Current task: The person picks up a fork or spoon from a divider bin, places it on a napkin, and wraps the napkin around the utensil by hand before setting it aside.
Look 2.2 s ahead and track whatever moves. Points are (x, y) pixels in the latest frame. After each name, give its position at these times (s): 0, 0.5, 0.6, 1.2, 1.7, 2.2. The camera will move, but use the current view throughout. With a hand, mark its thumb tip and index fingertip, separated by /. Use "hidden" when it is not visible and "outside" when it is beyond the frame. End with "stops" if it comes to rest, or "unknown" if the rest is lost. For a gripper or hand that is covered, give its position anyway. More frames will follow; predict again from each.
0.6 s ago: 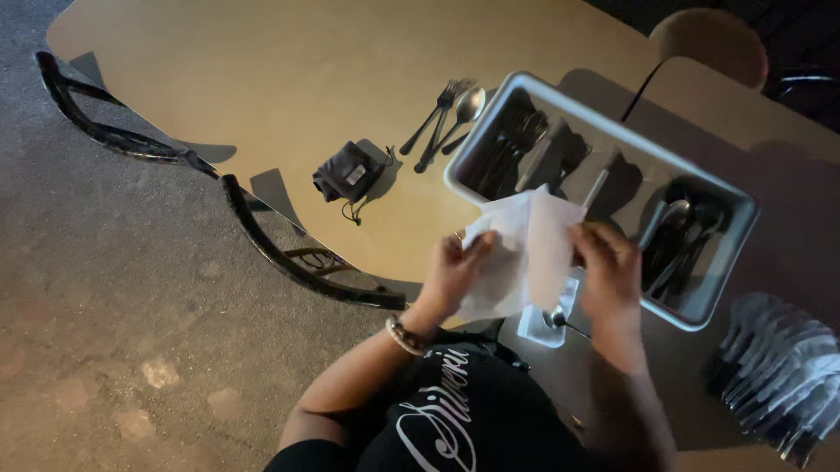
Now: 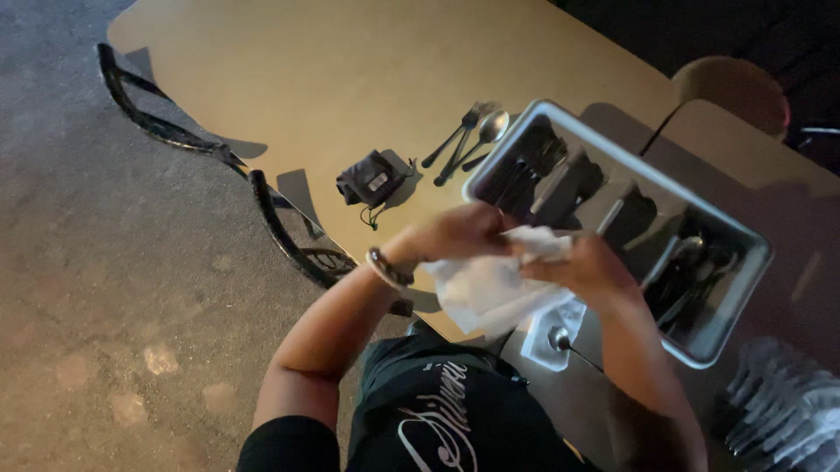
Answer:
bunch of white paper napkins: (499, 282) (519, 253) (518, 257) (470, 273) (410, 274) (377, 262)
left hand: (516, 247)/(521, 236) (482, 256)/(491, 251) (485, 254)/(493, 249) (453, 263)/(461, 254) (381, 269)/(389, 262) (357, 263)/(364, 254)
right hand: (527, 277)/(531, 250) (544, 258)/(545, 239) (542, 263)/(543, 241) (546, 259)/(550, 254) (518, 180)/(523, 176) (535, 190)/(543, 192)

